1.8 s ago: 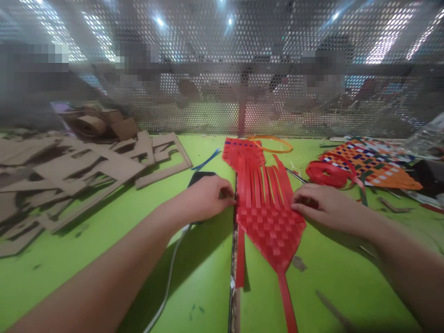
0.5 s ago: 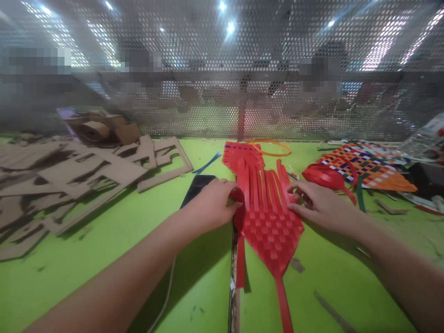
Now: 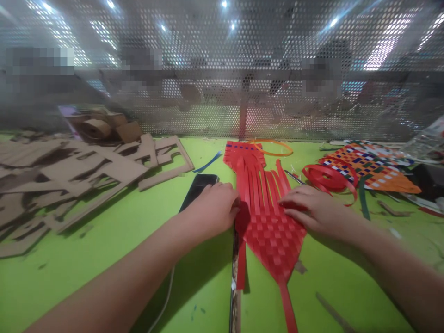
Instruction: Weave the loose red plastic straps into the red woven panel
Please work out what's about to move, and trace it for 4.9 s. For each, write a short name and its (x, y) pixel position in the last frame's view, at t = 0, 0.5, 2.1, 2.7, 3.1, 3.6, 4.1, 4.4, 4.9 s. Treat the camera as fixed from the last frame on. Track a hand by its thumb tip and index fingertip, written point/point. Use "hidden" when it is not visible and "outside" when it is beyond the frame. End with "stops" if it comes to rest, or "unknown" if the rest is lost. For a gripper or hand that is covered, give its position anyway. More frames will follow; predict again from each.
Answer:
red woven strap panel: (273, 236) (274, 236) (275, 210) (272, 174) (281, 165) (283, 152) (266, 191) (243, 211) (264, 238)
left hand: (239, 207)/(236, 210) (258, 264)/(242, 219) unknown
right hand: (286, 213)/(278, 207) (292, 264)/(278, 210) (309, 222)/(283, 216) (304, 194)/(294, 180) (319, 185)/(304, 169) (313, 156)/(301, 147) unknown

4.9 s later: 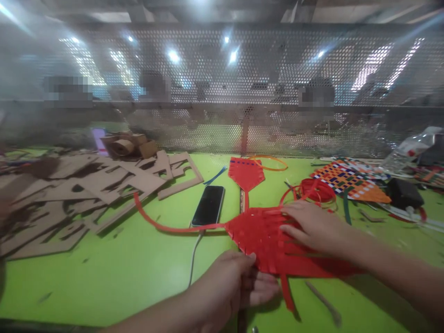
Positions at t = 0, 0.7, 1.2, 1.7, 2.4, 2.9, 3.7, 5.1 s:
red woven strap panel: (264, 239) (271, 246) (273, 239) stops
left hand: (257, 258)/(262, 263) (266, 272)/(265, 240) (276, 261)/(264, 227) (277, 257)/(266, 221) unknown
right hand: (283, 224)/(280, 219) (273, 239)/(268, 208) (299, 260)/(265, 208) (296, 262)/(261, 203) (300, 270)/(256, 207) (291, 274)/(254, 207) (292, 263)/(260, 202) (283, 258)/(258, 203)

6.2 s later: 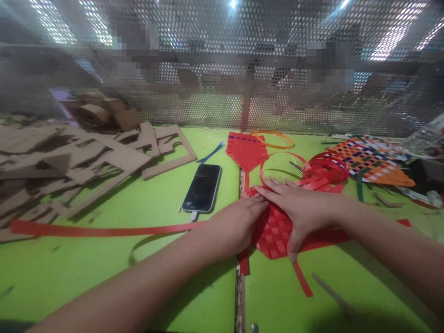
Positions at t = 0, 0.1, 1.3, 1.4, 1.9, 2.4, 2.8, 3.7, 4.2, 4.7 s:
red woven strap panel: (273, 228) (273, 227) (269, 225) (269, 225) (268, 222) (268, 222) (273, 221) stops
left hand: (256, 223)/(271, 203) (254, 217)/(270, 200) (267, 256)/(264, 202) unknown
right hand: (294, 261)/(255, 187) (293, 260)/(255, 187) (283, 253)/(263, 196) (281, 254)/(262, 195) (282, 258)/(264, 188) (274, 252)/(257, 187) (276, 246)/(261, 186) (302, 265)/(301, 274) (294, 230)/(299, 233) (298, 247)/(303, 251)

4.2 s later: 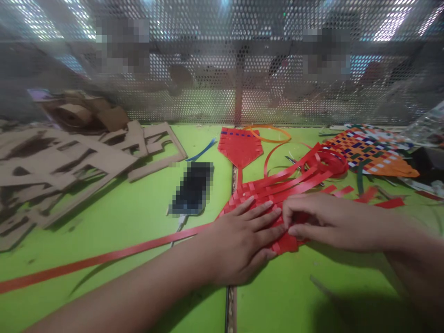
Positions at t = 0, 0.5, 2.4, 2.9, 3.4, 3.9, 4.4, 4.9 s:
coiled red plastic strap: (326, 162) (326, 162) (325, 158) (309, 157) (313, 159) (317, 161) stops
right hand: (290, 230)/(296, 233) (294, 250)/(300, 253) (316, 137)/(315, 146) (252, 133)/(240, 134) unknown

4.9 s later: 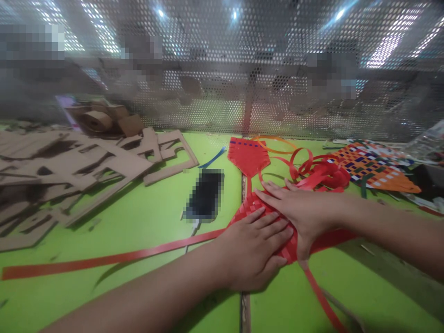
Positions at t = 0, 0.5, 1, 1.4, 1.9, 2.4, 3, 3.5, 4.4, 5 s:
left hand: (291, 261)/(294, 233) (290, 261)/(294, 232) (298, 265)/(287, 222) stops
right hand: (306, 264)/(256, 193) (307, 267)/(256, 195) (300, 266)/(251, 193) (303, 260)/(256, 192) (291, 243)/(259, 190) (290, 245)/(260, 184) (290, 240)/(261, 185) (290, 240)/(264, 199) (307, 237)/(280, 222) (318, 268)/(294, 247)

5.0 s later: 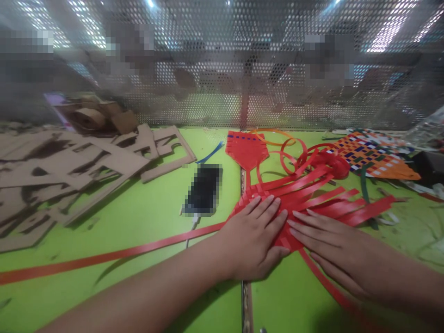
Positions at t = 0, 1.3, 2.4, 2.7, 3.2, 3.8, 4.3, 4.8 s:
right hand: (316, 256)/(292, 236) (286, 212)/(269, 197) (288, 231)/(263, 180) (287, 230)/(260, 180) (290, 232)/(259, 182) (287, 231)/(258, 181) (327, 288)/(296, 257) (313, 262)/(308, 257)

